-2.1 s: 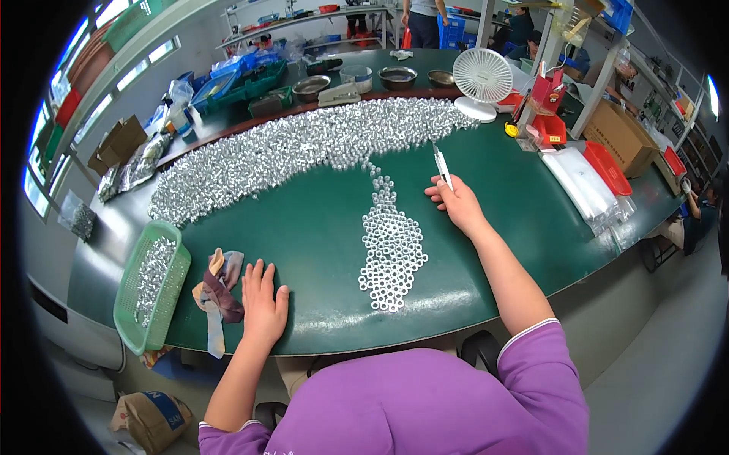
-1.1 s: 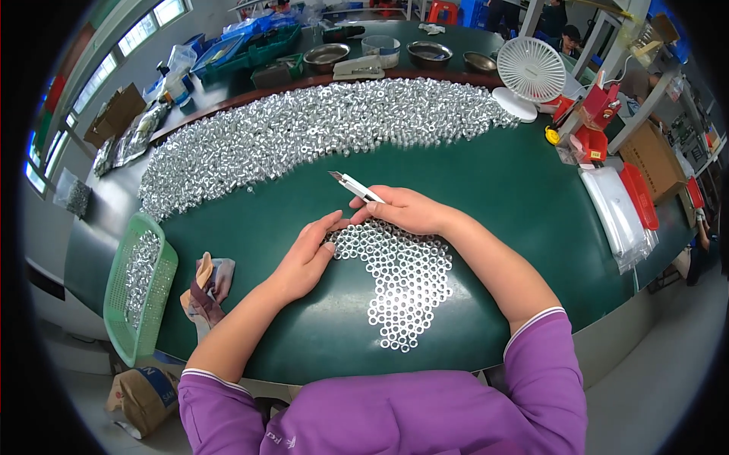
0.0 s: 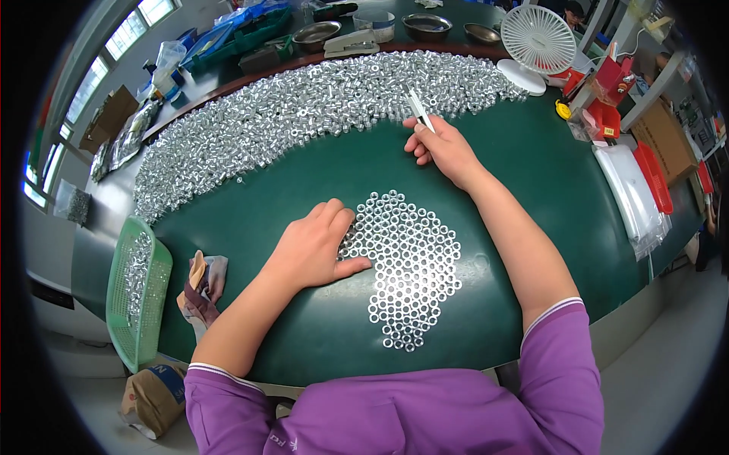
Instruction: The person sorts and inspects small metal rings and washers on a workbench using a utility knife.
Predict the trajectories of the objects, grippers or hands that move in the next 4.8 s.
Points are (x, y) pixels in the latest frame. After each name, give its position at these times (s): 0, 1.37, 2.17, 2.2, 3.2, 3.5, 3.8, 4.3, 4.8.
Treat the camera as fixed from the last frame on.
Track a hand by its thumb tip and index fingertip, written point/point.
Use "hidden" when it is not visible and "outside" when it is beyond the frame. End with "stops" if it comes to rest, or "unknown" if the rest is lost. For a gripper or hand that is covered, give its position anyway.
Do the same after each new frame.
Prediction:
white utility knife: (423, 115) (421, 116) (428, 116) (428, 115) (325, 235) (330, 225) (312, 238) (318, 227) (316, 233)
handful of metal rings: (345, 241) (279, 257) (282, 259) (282, 259) (291, 258) (299, 263) (303, 271) (281, 253) (283, 253)
left hand: (367, 267)/(349, 217) (272, 222)/(282, 242) (266, 217)/(281, 246) (266, 217)/(282, 245) (274, 218)/(291, 235) (289, 223)/(302, 240) (300, 223)/(307, 248) (257, 212)/(276, 233) (259, 215)/(278, 234)
right hand: (418, 124)/(407, 125) (415, 126)/(404, 126) (422, 127)/(411, 125) (422, 127)/(411, 125) (342, 244)/(337, 230) (354, 228)/(348, 210) (349, 231)/(332, 231) (340, 230)/(336, 224) (335, 238)/(324, 232)

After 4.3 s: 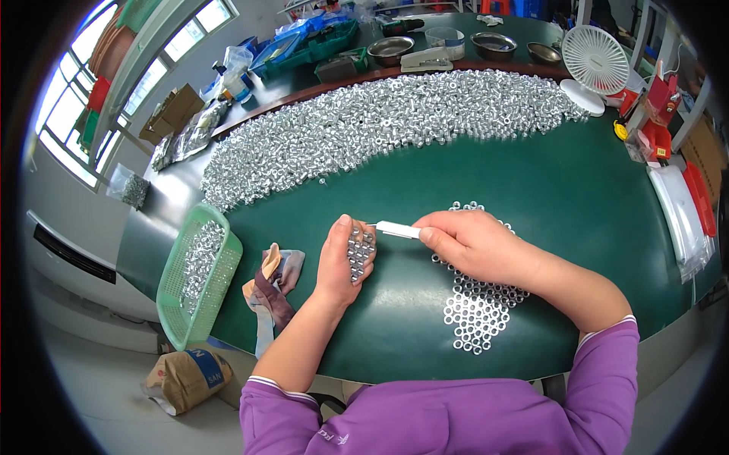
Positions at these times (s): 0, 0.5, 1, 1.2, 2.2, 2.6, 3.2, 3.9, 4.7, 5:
white utility knife: (403, 231) (399, 237) (398, 248) (398, 260) (410, 225) (408, 233) (426, 219) (447, 188) (413, 231) (404, 247)
handful of metal rings: (360, 254) (362, 254) (361, 253) (362, 252) (362, 251) (367, 256) (398, 275) (371, 257) hidden hidden
small metal ring: hidden hidden hidden hidden hidden hidden (405, 254) (417, 210) (382, 256) (369, 263)
left hand: (341, 214)/(357, 235) (342, 216)/(359, 236) (344, 215)/(362, 228) (344, 214)/(360, 227) (344, 210)/(361, 237) (351, 213)/(368, 241) (394, 226)/(411, 255) (355, 212)/(373, 238) (294, 264)/(280, 235) (374, 278)/(368, 252)
right hand: (425, 235)/(419, 230) (418, 242)/(405, 236) (407, 264)/(385, 234) (400, 283)/(385, 247) (432, 230)/(417, 217) (433, 243)/(411, 223) (407, 250)/(408, 231) (423, 208)/(428, 191) (387, 255)/(390, 231) (373, 263)/(378, 243)

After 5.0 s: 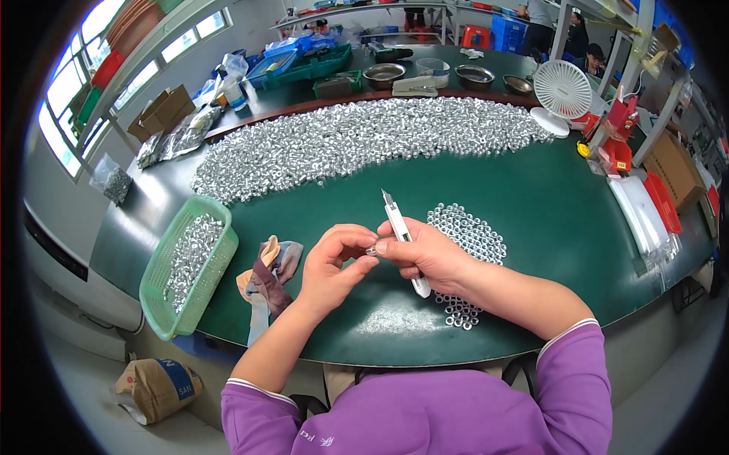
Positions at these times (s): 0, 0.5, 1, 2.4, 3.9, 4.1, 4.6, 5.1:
white utility knife: (402, 235) (389, 227) (383, 238) (385, 242) (544, 205) (547, 207) (541, 206) (537, 209)
multicolored cloth rag: (268, 280) (268, 280) (268, 280) (268, 280) (268, 280) (268, 280) (268, 280) (284, 274)
small metal ring: (371, 250) (354, 235) (355, 240) (357, 242) (292, 223) (283, 241) hidden hidden
left hand: (375, 264)/(372, 240) (356, 244)/(347, 231) (354, 246)/(347, 235) (354, 240)/(353, 235) (290, 226)/(290, 231) (265, 230)/(287, 249) (182, 226)/(175, 224) (275, 282)/(277, 269)
right hand: (377, 247)/(377, 235) (399, 229)/(388, 216) (395, 244)/(386, 230) (398, 248)/(389, 235) (546, 215)/(545, 196) (548, 217)/(547, 198) (542, 216)/(541, 198) (537, 219)/(536, 199)

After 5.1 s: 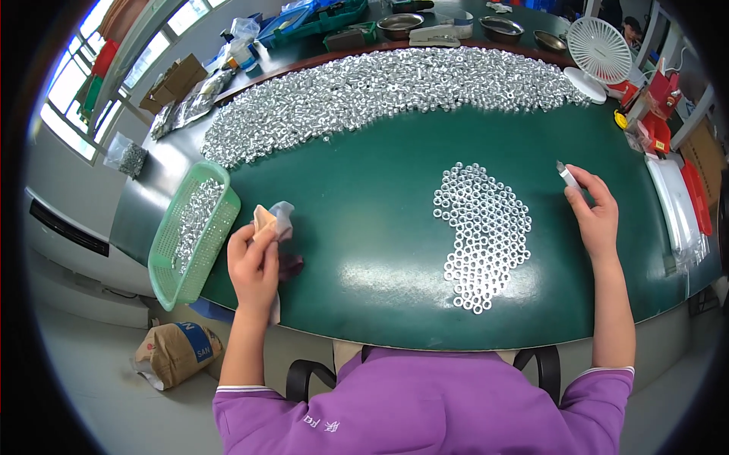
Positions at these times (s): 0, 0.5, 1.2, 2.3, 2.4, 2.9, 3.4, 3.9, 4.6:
multicolored cloth rag: (277, 241) (354, 228) (339, 194) (268, 250) (266, 233) stops
handful of metal rings: hidden hidden hidden (447, 201) (447, 201) (448, 204) (429, 214) (409, 209) (376, 201)
left hand: (274, 247)/(275, 234) (345, 227)/(344, 202) (328, 201)/(334, 175) (259, 230)/(248, 203) (318, 205)/(312, 171) (452, 187)/(466, 153) (436, 237)/(438, 194) (423, 229)/(415, 219) (370, 156)/(383, 185)
right hand: (570, 191)/(570, 168) (582, 186)/(582, 166) (581, 198)/(580, 177) (577, 195)/(576, 175) (575, 194)/(574, 173) (578, 189)/(576, 170) (576, 189)/(573, 171) (579, 188)/(578, 168) (586, 188)/(585, 169)

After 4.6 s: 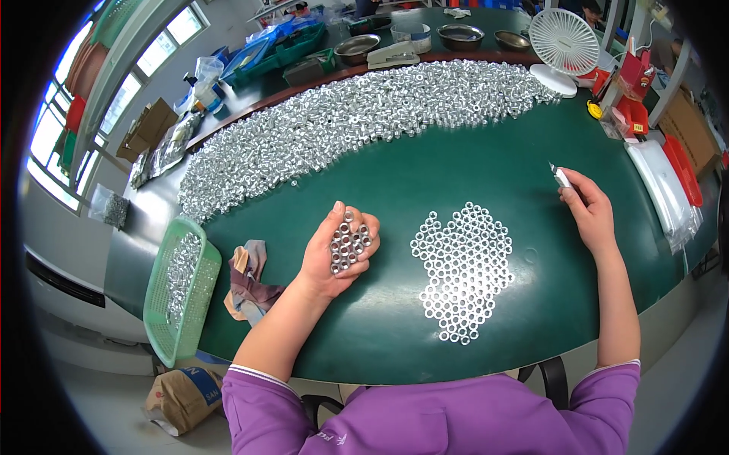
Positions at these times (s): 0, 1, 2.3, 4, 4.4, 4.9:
white utility knife: (563, 180) (566, 177) (553, 183) (371, 261) (372, 230) (344, 234)
small metal ring: (433, 215) (433, 215) (433, 215) (336, 258) (333, 254) (319, 242)
left hand: (336, 199)/(351, 228) (340, 196)/(355, 226) (408, 221)/(420, 214) (335, 255)/(328, 224) (326, 242)/(327, 237) (319, 236)/(321, 231)
right hand: (565, 192)/(562, 172) (569, 187)/(565, 168) (559, 195)/(553, 176) (387, 266)/(375, 250) (384, 245)/(356, 238) (362, 236)/(348, 224)

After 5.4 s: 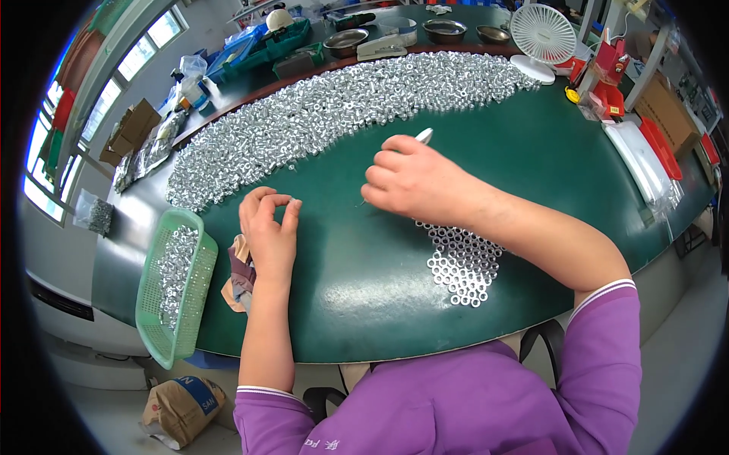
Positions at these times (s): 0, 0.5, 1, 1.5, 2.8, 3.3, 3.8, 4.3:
white utility knife: (419, 141) (513, 152) (505, 160) (501, 163) hidden (501, 166) (505, 164) (507, 166)
small metal ring: (327, 215) (326, 215) (395, 222) hidden hidden hidden hidden hidden
handful of metal rings: hidden (423, 215) (423, 215) (423, 215) (419, 227) (393, 222) (357, 216) (326, 242)
left hand: (297, 203)/(288, 203) (327, 219)/(322, 213) (382, 218)/(383, 213) (401, 245)/(390, 200) (435, 258)/(417, 203) (414, 245)/(414, 230) (381, 211)/(362, 209) (302, 201)/(322, 225)
right hand: (393, 192)/(381, 189) (522, 158)/(518, 144) (515, 167)/(512, 153) (510, 171)/(505, 157) unknown

